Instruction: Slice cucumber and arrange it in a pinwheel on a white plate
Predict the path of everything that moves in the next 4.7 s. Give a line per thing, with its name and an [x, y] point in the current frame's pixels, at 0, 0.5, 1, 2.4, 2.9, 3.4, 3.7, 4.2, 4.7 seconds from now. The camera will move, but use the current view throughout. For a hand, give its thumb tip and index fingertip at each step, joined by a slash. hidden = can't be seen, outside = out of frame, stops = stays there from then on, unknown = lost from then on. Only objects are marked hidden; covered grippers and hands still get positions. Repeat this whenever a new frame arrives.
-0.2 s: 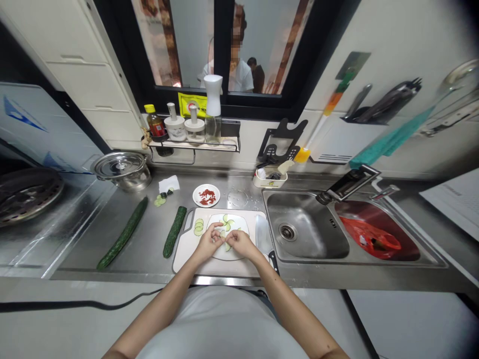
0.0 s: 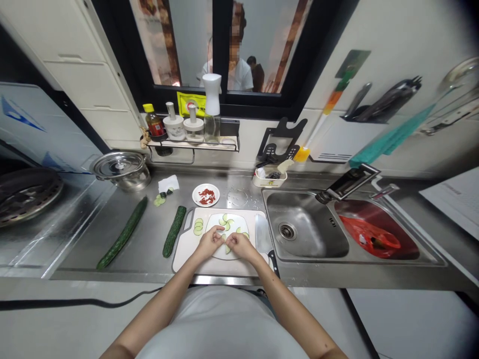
thin cucumber slice: [224, 236] [224, 243] [224, 246] stops
left hand: [224, 239]/[225, 230] [221, 242]/[226, 239] [222, 242]/[223, 240] [222, 245]/[223, 241] [222, 245]/[223, 241] [222, 245]/[223, 241] [221, 245]/[223, 241] [219, 242]/[220, 240] [192, 235]/[190, 231]
right hand: [228, 242]/[226, 245] [228, 244]/[225, 247] [229, 250]/[227, 251] [228, 252]/[226, 250] [227, 252]/[224, 250] [227, 252]/[225, 250] [227, 253]/[225, 251] [230, 247]/[227, 242] [240, 249]/[235, 246]

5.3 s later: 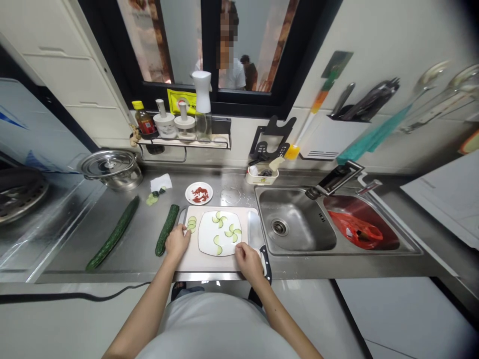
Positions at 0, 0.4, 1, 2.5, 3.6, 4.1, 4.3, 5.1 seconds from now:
thin cucumber slice: [191, 228] [191, 226] [214, 223] [215, 225] [210, 222] [212, 224] [214, 225] [216, 238]
left hand: [188, 231]/[186, 230] [190, 230]/[190, 230] [212, 225]/[210, 223] [214, 223]/[213, 214] [214, 228]/[216, 209] [214, 232]/[220, 214] [215, 232]/[217, 215] [211, 241]/[217, 236]
right hand: [240, 248]/[236, 252] [241, 244]/[237, 246] [219, 225]/[216, 220] [218, 224]/[217, 227] [218, 225]/[216, 228] [218, 226]/[216, 230] [219, 228]/[217, 231] [222, 238]/[220, 240]

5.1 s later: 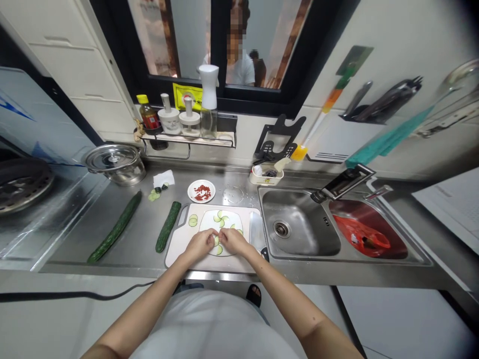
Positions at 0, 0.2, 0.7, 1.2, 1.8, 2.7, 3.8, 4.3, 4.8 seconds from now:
left hand: [211, 241]/[218, 236] [211, 241]/[218, 236] [214, 245]/[215, 242] [214, 244]/[213, 244] [212, 248]/[220, 246] [212, 248]/[219, 247] [192, 224]/[190, 220] [190, 224]/[191, 222] [196, 221]/[193, 216]
right hand: [223, 238]/[221, 239] [221, 238]/[220, 240] [222, 238]/[221, 241] [222, 239]/[221, 239] [228, 243]/[226, 244] [235, 244]/[232, 240] [238, 247]/[234, 245] [234, 247]/[230, 245] [232, 238]/[228, 236]

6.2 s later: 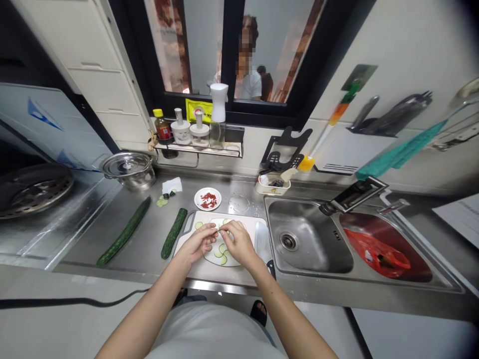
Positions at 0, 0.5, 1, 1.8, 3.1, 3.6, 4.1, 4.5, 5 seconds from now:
right hand: [223, 231]/[219, 232] [220, 233]/[217, 232] [219, 233]/[217, 236] [216, 234]/[214, 238] [215, 238]/[213, 237] stops

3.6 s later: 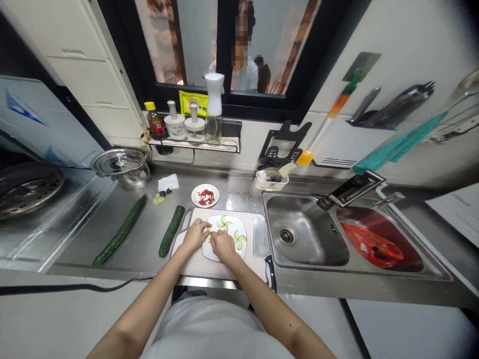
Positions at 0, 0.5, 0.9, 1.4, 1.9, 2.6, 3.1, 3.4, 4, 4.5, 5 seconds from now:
thin cucumber slice: [196, 223] [196, 223] [196, 223] [196, 223] [196, 223] [197, 223] [207, 220] [215, 222] [218, 221] [219, 222] [214, 222]
left hand: [208, 230]/[211, 226] [208, 230]/[211, 226] [208, 231]/[211, 226] [208, 231]/[212, 227] [192, 226]/[193, 220] [195, 225]/[194, 221] [206, 218]/[202, 216] [214, 220]/[210, 217] [212, 216]/[222, 228] [217, 218]/[219, 223] [215, 221]/[214, 209]
right hand: [212, 237]/[212, 236] [212, 237]/[213, 236] [212, 237]/[212, 237] [212, 237]/[212, 237] [234, 234]/[230, 232] [239, 240]/[236, 238] [235, 230]/[232, 226] [224, 216]/[222, 212] [222, 214]/[221, 217] [221, 215]/[220, 219] [220, 218]/[219, 222]

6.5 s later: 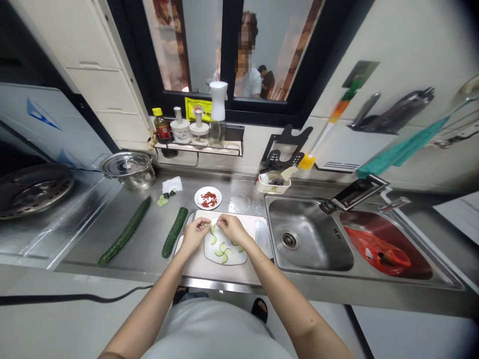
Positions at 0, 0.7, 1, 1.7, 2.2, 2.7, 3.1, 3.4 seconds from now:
left hand: [210, 225]/[210, 223] [208, 234]/[210, 232] [207, 233]/[210, 233] [211, 239]/[214, 236] stops
right hand: [220, 223]/[218, 225] [218, 230]/[217, 232] stops

